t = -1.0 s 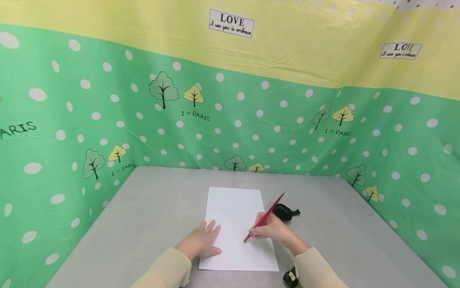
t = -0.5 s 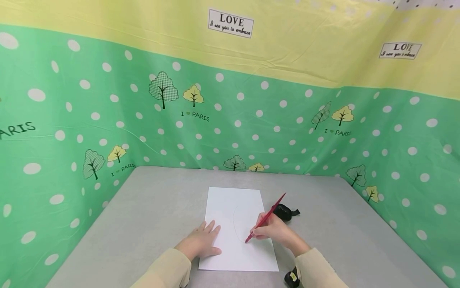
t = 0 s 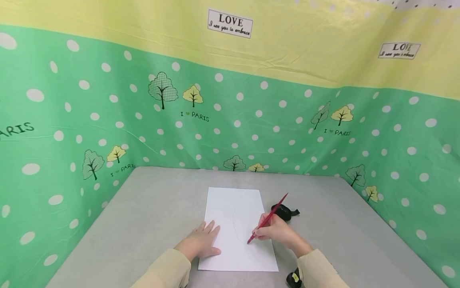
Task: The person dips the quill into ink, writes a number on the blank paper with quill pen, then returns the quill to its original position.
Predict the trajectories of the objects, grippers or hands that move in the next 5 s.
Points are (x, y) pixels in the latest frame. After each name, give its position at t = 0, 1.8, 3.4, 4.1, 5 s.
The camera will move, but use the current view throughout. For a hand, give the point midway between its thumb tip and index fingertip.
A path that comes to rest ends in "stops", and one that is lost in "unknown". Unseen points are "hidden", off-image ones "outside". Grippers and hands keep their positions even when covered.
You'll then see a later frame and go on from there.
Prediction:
red quill pen: (268, 218) (275, 217) (279, 213) (279, 212) (279, 209)
right hand: (255, 233) (263, 230) (266, 227) (266, 223) (266, 221)

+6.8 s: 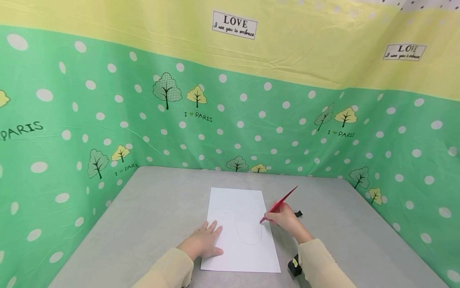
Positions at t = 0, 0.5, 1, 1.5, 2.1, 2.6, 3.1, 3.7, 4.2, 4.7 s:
red quill pen: (279, 204) (277, 203) (276, 202) (275, 201) (272, 201) (270, 200) (269, 200) (267, 199) (264, 199) (262, 199)
right hand: (266, 216) (265, 215) (264, 214) (263, 213) (260, 212) (258, 211) (256, 210) (255, 210) (252, 209) (250, 209)

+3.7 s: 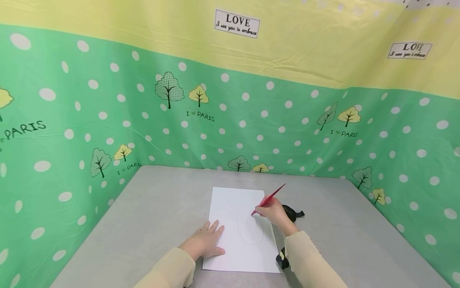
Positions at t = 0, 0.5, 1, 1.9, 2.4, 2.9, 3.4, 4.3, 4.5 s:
red quill pen: (269, 199) (266, 199) (263, 199) (260, 200) (259, 200) (258, 201) stops
right hand: (257, 210) (254, 209) (252, 209) (248, 210) (247, 210) (245, 211) (245, 212) (244, 215) (243, 216)

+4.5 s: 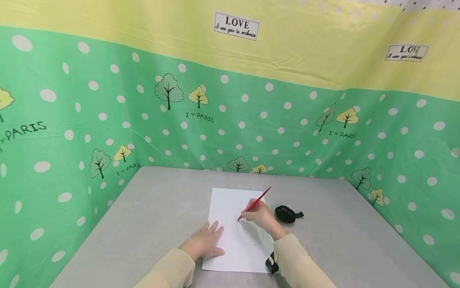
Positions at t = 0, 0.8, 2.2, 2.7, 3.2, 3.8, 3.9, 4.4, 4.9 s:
red quill pen: (254, 203) (254, 205) (274, 191) (284, 187) (293, 186) (301, 186) (301, 186) (308, 187) (313, 189)
right hand: (242, 216) (242, 217) (256, 198) (266, 193) (276, 191) (284, 191) (285, 191) (290, 191) (295, 193)

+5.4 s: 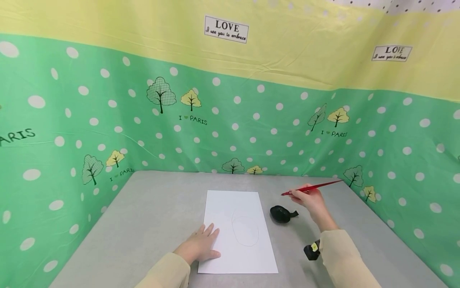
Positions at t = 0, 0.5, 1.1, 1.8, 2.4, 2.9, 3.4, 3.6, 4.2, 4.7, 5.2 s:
red quill pen: (310, 188) (313, 190) (316, 193) (303, 198) (297, 208) (298, 215) (300, 222) (301, 227) (301, 235) (302, 238) (302, 239)
right hand: (292, 193) (295, 194) (299, 196) (296, 195) (296, 195) (295, 199) (295, 212) (295, 216) (294, 226) (294, 229) (294, 229)

